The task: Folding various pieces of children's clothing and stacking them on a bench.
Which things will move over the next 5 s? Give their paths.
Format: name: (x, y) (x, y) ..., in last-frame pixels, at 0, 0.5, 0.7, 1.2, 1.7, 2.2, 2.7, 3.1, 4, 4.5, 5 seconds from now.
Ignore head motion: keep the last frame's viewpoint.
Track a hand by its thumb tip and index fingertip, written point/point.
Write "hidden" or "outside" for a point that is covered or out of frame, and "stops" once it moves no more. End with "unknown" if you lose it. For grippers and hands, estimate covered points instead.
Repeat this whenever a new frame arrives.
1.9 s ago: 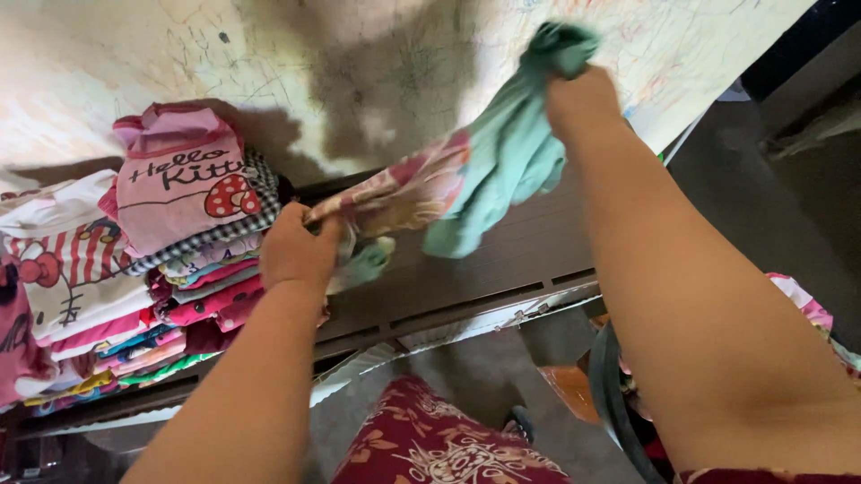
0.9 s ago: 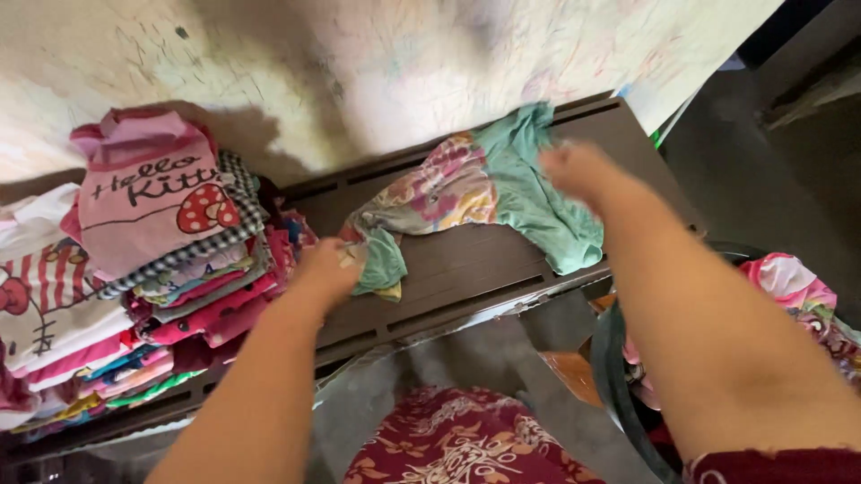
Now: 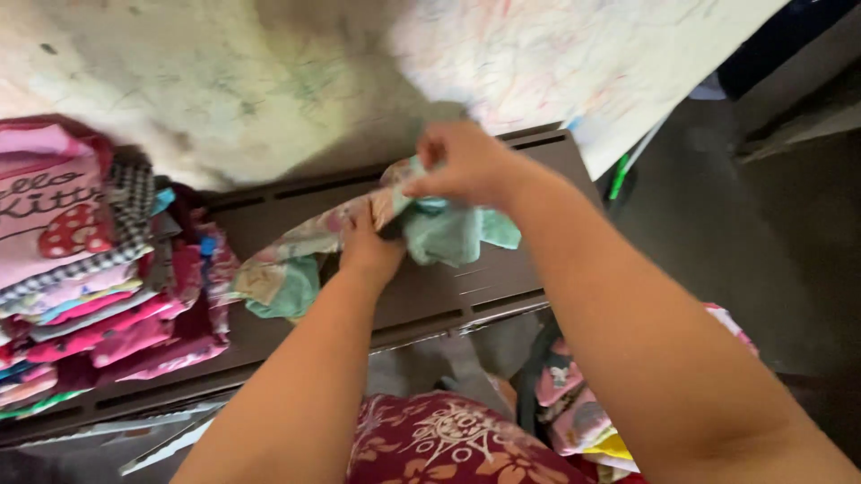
mint green pony-print dress: (397, 208) (419, 215) (407, 207) (406, 136) (377, 248) (401, 242) (393, 220) (387, 225) (381, 226) (381, 224) (387, 216)
left hand: (401, 241)/(369, 199) (286, 278)/(269, 269) (269, 262)/(252, 255) (50, 136)/(49, 103) (324, 252)/(294, 236) (340, 260)/(332, 244) (380, 274)/(318, 241) (378, 292)/(314, 247) (374, 293)/(311, 243) (369, 272)/(324, 244) (344, 265)/(337, 248)
right hand: (410, 193)/(430, 170) (535, 129)/(541, 130) (538, 125)/(533, 135) (500, 27)/(508, 17) (432, 209)/(432, 174) (481, 242)/(496, 211) (401, 212)/(429, 175) (392, 229)/(430, 176) (391, 230)/(429, 174) (404, 239)/(405, 226) (406, 222)/(405, 215)

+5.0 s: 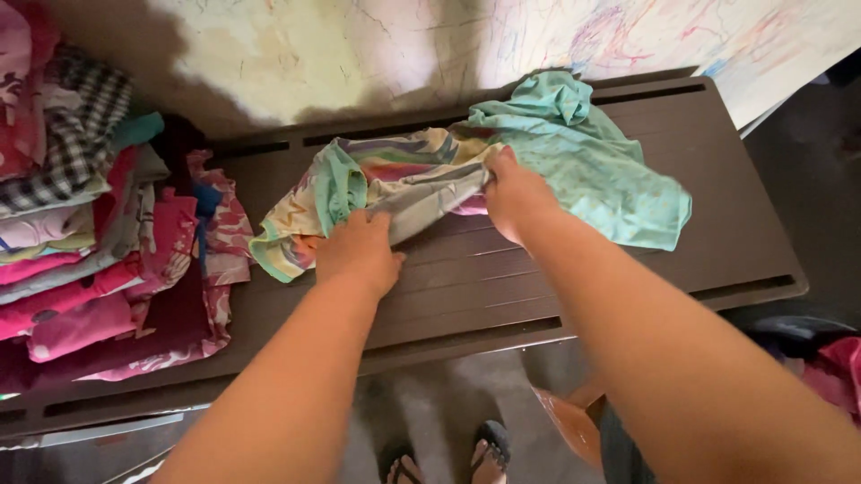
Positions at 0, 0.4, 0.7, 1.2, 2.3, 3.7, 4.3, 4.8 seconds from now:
mint green pony-print dress: (464, 175) (462, 181) (460, 180) (463, 178) (500, 107) (480, 247) (493, 238) (487, 242)
left hand: (397, 242)/(386, 217) (389, 247)/(347, 210) (347, 235)/(335, 182) (387, 185)/(379, 164) (245, 213)/(243, 174) (266, 277)/(242, 267) (460, 296)/(449, 252) (358, 270)/(322, 238)
right hand: (491, 184)/(487, 176) (546, 182)/(548, 157) (573, 157)/(593, 127) (539, 157)/(569, 125) (725, 149)/(741, 125) (653, 245)/(646, 229) (687, 213)/(708, 193) (507, 251)/(505, 209)

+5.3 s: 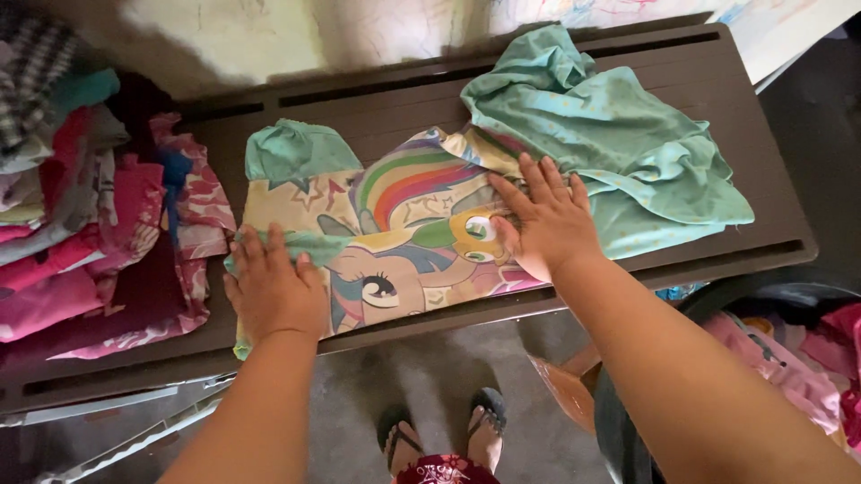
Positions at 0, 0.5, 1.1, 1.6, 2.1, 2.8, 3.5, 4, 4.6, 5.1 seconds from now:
mint green pony-print dress: (464, 215) (462, 215) (458, 212) (456, 214) (467, 211) (486, 228) (482, 228) (495, 227) (501, 229) (502, 222)
left hand: (303, 259)/(273, 224) (304, 259)/(281, 223) (293, 179)/(249, 163) (302, 208)/(276, 190) (288, 178)/(268, 170) (265, 284)/(232, 253) (404, 237)/(401, 214) (443, 250)/(427, 200) stops
right hand: (495, 219)/(497, 174) (505, 201)/(537, 150) (526, 134)/(490, 79) (556, 110)/(552, 85) (669, 107)/(657, 81) (759, 168)/(744, 162) (609, 165)/(604, 127) (619, 136)/(650, 102) (670, 167)/(692, 147) (656, 134)/(707, 127)

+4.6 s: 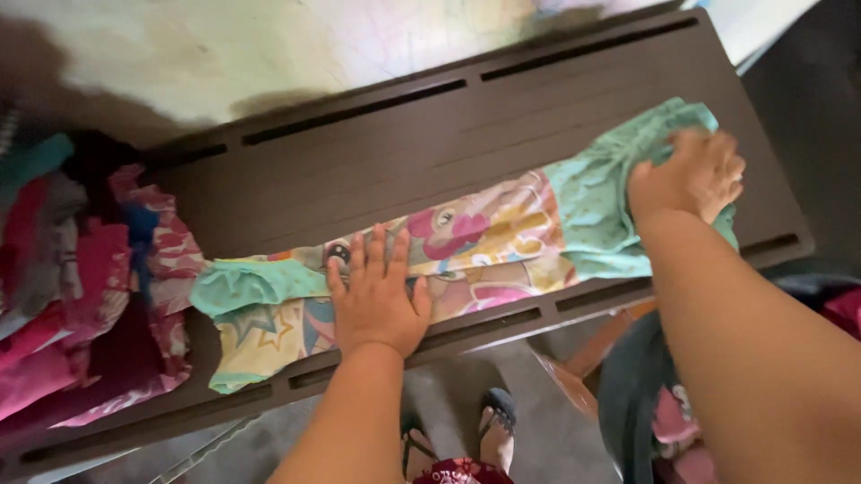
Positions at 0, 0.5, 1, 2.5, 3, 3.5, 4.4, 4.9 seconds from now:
mint green pony-print dress: (478, 249) (475, 246) (447, 259) (296, 290) (299, 276) (301, 276) (307, 292) (193, 346)
left hand: (421, 282)/(400, 230) (419, 282)/(400, 231) (420, 284)/(399, 230) (246, 290)/(239, 272) (288, 270)/(250, 228) (258, 271)/(199, 245) (285, 292)/(255, 277) (99, 331)/(186, 305)
right hand: (648, 167)/(670, 143) (626, 141)/(679, 129) (498, 238)/(506, 182) (326, 276)/(320, 232) (294, 281)/(286, 220) (311, 249)/(341, 190) (314, 285)/(330, 239) (200, 275)/(225, 236)

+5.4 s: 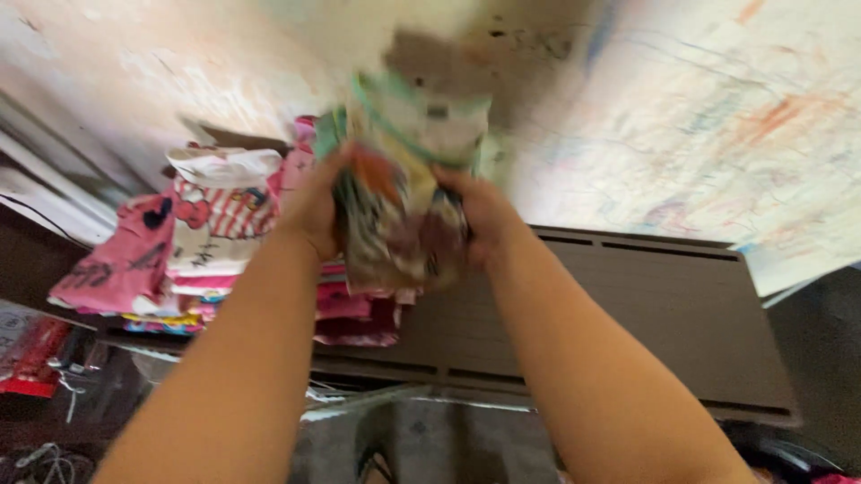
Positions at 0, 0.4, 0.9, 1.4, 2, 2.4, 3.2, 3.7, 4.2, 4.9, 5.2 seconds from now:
mint green pony-print dress: (404, 188) (346, 183) (330, 174) (332, 169) (336, 170) (335, 165) hidden hidden hidden hidden hidden
teal Labubu-print shirt: hidden hidden hidden hidden hidden hidden hidden (774, 482) outside outside outside
left hand: (350, 145)/(376, 155) (298, 184)/(298, 176) (312, 191)/(309, 161) (318, 192)/(309, 161) (325, 188)/(316, 159) (329, 173)/(317, 150) outside/(728, 437) outside outside/(733, 474) outside/(727, 479) outside/(735, 478)
right hand: (435, 165)/(412, 178) (377, 205)/(377, 196) (312, 199)/(320, 159) (306, 193)/(317, 156) (310, 189)/(326, 153) (317, 178)/(336, 145) outside outside outside outside outside

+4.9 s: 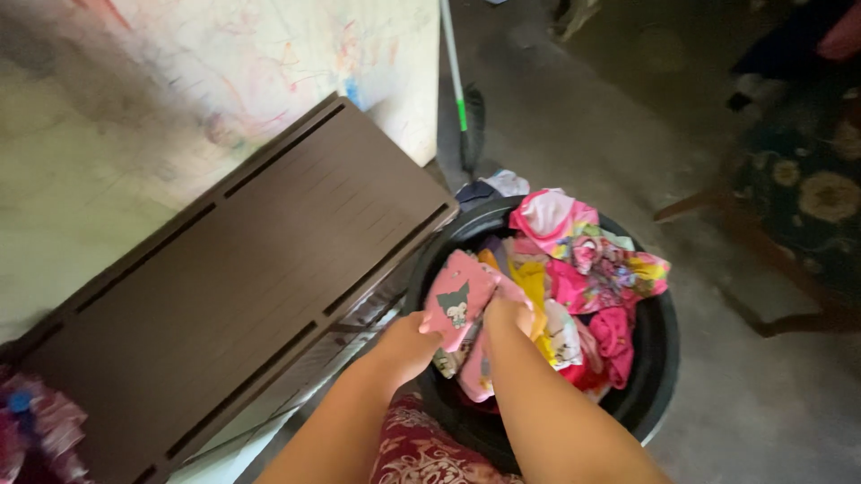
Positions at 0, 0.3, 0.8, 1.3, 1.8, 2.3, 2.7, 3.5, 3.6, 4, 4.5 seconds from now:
teal Labubu-print shirt: (460, 347) (449, 340) (438, 235) (30, 456) (87, 416) (178, 362) (177, 356) (225, 294) (219, 296) (215, 297) (218, 306)
pink Kuromi-print garment: (457, 298) (448, 298) (462, 261) stops
left hand: (440, 335)/(425, 313) (424, 335)/(417, 316) (346, 318)/(364, 313) outside/(8, 395) (31, 401)/(92, 380) (63, 402)/(111, 389) (46, 405)/(75, 408) (204, 322)/(129, 350) (216, 331)/(134, 348) (213, 336)/(151, 346) (209, 337)/(144, 345)
right hand: (471, 298)/(470, 282) (476, 263)/(476, 256) (466, 224)/(458, 227) outside (65, 407)/(74, 381) (199, 341)/(234, 283) (263, 286)/(265, 259) (255, 276)/(267, 221) (253, 277)/(266, 222) (257, 262)/(266, 223) (257, 267)/(266, 227)

